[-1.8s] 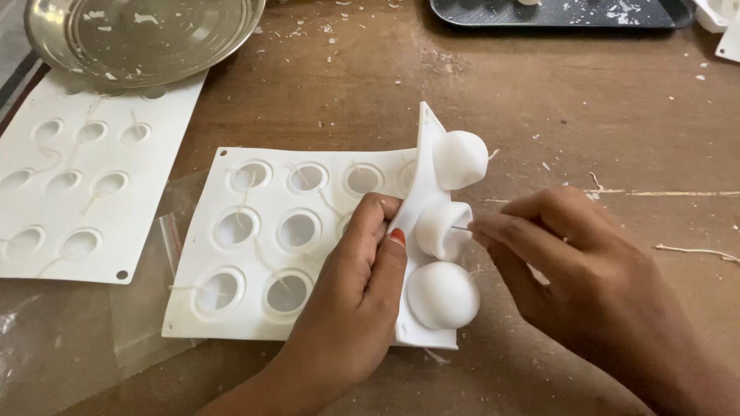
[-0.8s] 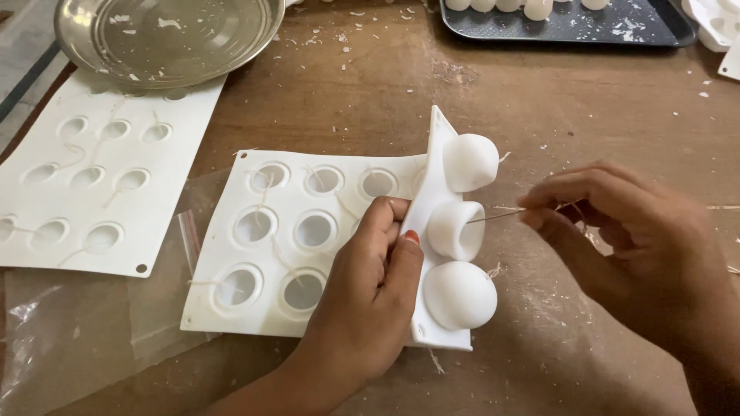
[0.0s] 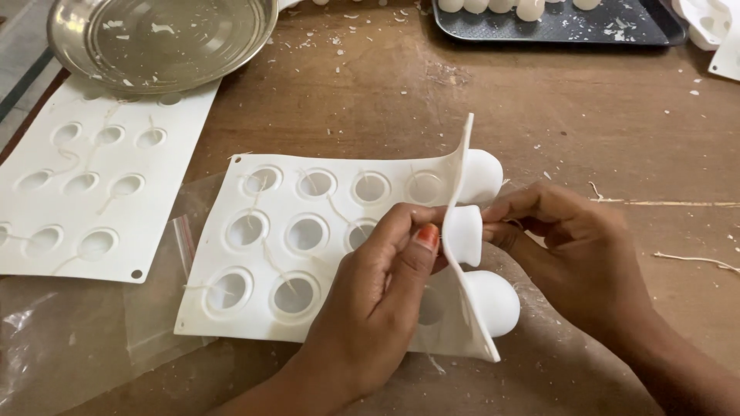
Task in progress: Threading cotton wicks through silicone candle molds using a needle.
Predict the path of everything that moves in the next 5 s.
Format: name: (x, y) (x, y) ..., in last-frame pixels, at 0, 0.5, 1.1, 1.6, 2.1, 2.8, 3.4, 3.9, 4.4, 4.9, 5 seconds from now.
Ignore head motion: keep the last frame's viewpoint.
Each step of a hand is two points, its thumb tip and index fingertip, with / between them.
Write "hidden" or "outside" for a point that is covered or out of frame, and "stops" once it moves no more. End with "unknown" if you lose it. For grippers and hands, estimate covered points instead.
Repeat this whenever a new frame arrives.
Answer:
white silicone candle mold: (341, 245) (339, 248) (348, 251) (350, 248) stops
metal needle: (476, 228) (459, 233) (438, 240) (419, 231) (392, 223) (353, 173) (428, 224) (416, 213) (406, 211) (411, 235) (412, 240)
short cotton wick: (534, 225) (501, 230) hidden hidden (430, 236) hidden hidden (431, 240) (428, 235) hidden hidden
left hand: (433, 234)/(455, 232) (437, 253)/(431, 207) (416, 234)/(410, 225) (374, 233)/(395, 221) (345, 221)/(373, 206) (348, 193)/(348, 207) (436, 259)/(429, 248) (400, 256)/(422, 242) (389, 252)/(413, 237) (437, 263)/(449, 246) (449, 263)/(460, 253)
right hand: (492, 234)/(491, 224) (491, 274)/(473, 215) (475, 278)/(466, 244) (470, 274)/(463, 240) (472, 276)/(465, 235) (470, 278)/(463, 236) (467, 281)/(462, 237) (465, 284)/(460, 240) (465, 283)/(461, 235) (463, 290)/(479, 226) (461, 293)/(477, 227)

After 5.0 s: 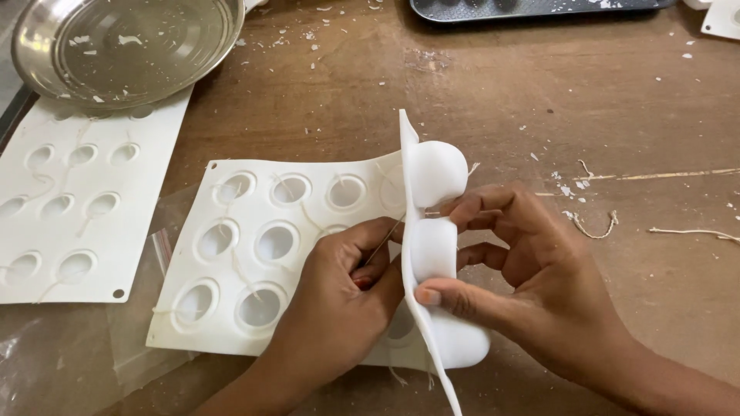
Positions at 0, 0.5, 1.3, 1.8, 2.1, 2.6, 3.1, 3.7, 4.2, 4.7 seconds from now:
metal needle: (384, 239) (389, 245) (396, 230) (375, 219) (372, 224) (382, 229) (384, 235) (379, 221) (339, 177) hidden
short cotton wick: hidden hidden (479, 244) (472, 223) (478, 221) hidden hidden (478, 259) stops
short cotton wick: (597, 236) (597, 236) (597, 236) (597, 236) (597, 236) (597, 236) (597, 236) (597, 236) (597, 236) (577, 215)
left hand: (423, 260)/(436, 249) (422, 259)/(442, 263) (417, 247)/(440, 266) (401, 233)/(422, 254) (406, 237)/(426, 254) (415, 243)/(440, 247) (417, 246)/(439, 254) (389, 229)/(400, 237) (343, 193)/(378, 196) (352, 200)/(392, 195)
right hand: (434, 292)/(448, 221) (438, 297)/(450, 221) (447, 286)/(454, 222) (479, 255)/(459, 213) (483, 237)/(469, 224) (507, 227)/(473, 210) (472, 289)/(453, 209) (554, 185)/(554, 176) (435, 278)/(431, 258) (558, 209)/(557, 205)

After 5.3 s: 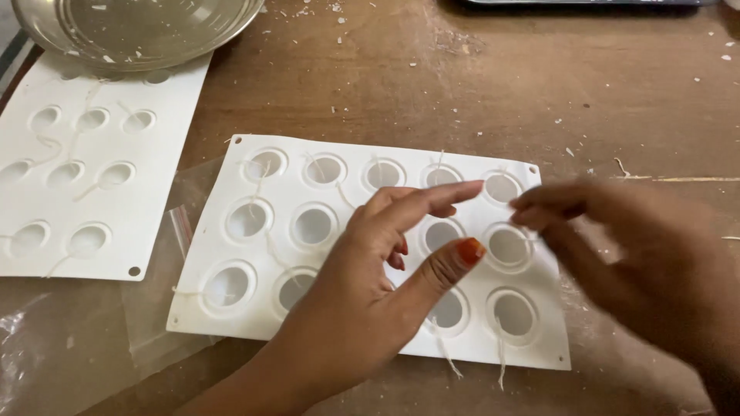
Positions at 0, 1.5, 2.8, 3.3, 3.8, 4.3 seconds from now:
short cotton wick: hidden (501, 277) (461, 223) (466, 215) (452, 226) (477, 254)
left hand: (479, 252)/(485, 194) (488, 306)/(510, 243) (416, 222)/(416, 217) (410, 219)/(406, 219) (410, 227)/(407, 217) (453, 267)/(457, 248)
right hand: (539, 231)/(531, 208) (515, 293)/(512, 284) (523, 242)/(520, 228) (533, 240)/(540, 221) (531, 240)/(542, 193) (499, 280)/(500, 246)

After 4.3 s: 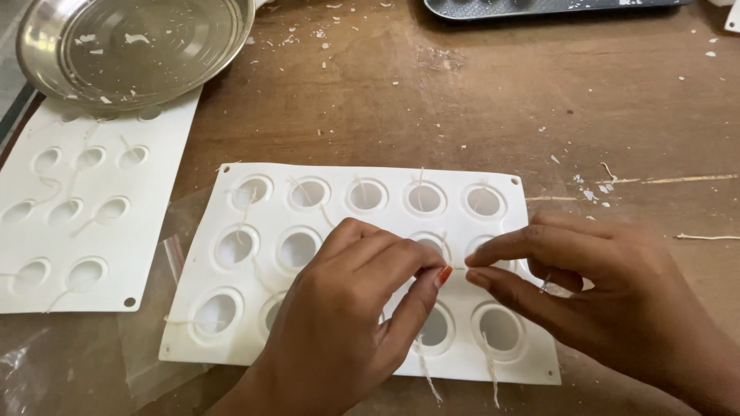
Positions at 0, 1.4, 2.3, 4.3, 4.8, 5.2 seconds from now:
metal needle: hidden (490, 275) (468, 254) hidden hidden hidden
short cotton wick: (456, 268) (449, 264) (455, 320) (419, 244) (426, 242) (398, 253)
left hand: (434, 282)/(436, 262) (452, 282)/(438, 272) (461, 290)/(448, 286) (409, 230)/(419, 247) (415, 233)/(426, 248) (433, 244)/(443, 254)
right hand: (484, 291)/(484, 257) (467, 297)/(468, 267) (458, 316)/(444, 312) unknown

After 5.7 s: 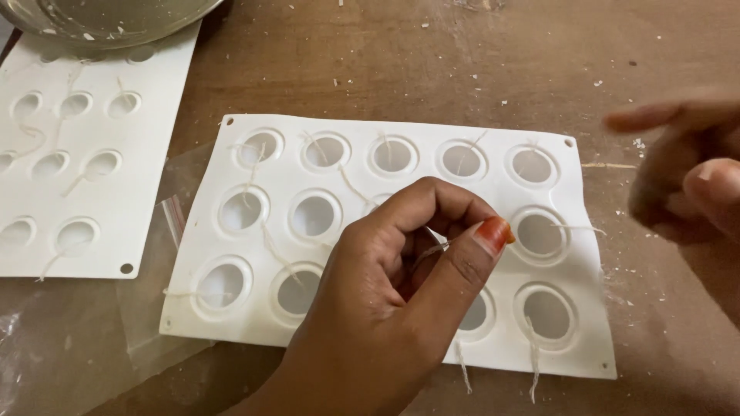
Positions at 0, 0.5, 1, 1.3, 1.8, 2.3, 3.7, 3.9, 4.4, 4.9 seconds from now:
metal needle: hidden (541, 234) (556, 221) (563, 218) (575, 212) (528, 230) (515, 242) (513, 246) (514, 251) (515, 252)
short cotton wick: (436, 246) (426, 258) (424, 258) (432, 268) (440, 268) (422, 263) stops
left hand: (496, 239)/(503, 245) (498, 247)/(517, 244) (501, 242)/(522, 247) (512, 248)/(522, 269) (507, 253)/(514, 255) (484, 236)/(496, 235) (493, 247)/(500, 246) stops
right hand: (676, 174)/(646, 143) (553, 274)/(550, 241) (569, 260)/(564, 240) (542, 272)/(542, 233) (561, 246)/(532, 235) (538, 269)/(532, 225) (540, 281)/(529, 247) (538, 286)/(527, 252) (534, 292)/(525, 255) (535, 292)/(528, 250)

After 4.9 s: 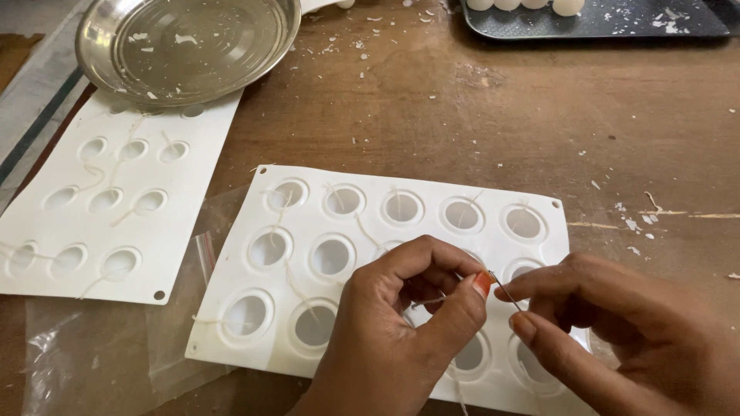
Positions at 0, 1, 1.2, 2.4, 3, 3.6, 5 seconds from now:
short cotton wick: (430, 300) (453, 281) (453, 281) (463, 282) stops
left hand: (483, 288)/(488, 287) (487, 290)/(488, 290) (487, 291)/(488, 290) (486, 298)/(485, 296) stops
right hand: (524, 328)/(517, 290) (532, 328)/(524, 297) (535, 328)/(526, 299) (537, 336)/(530, 311) (535, 338)/(527, 308) (535, 338)/(530, 308) (530, 337)/(523, 312)

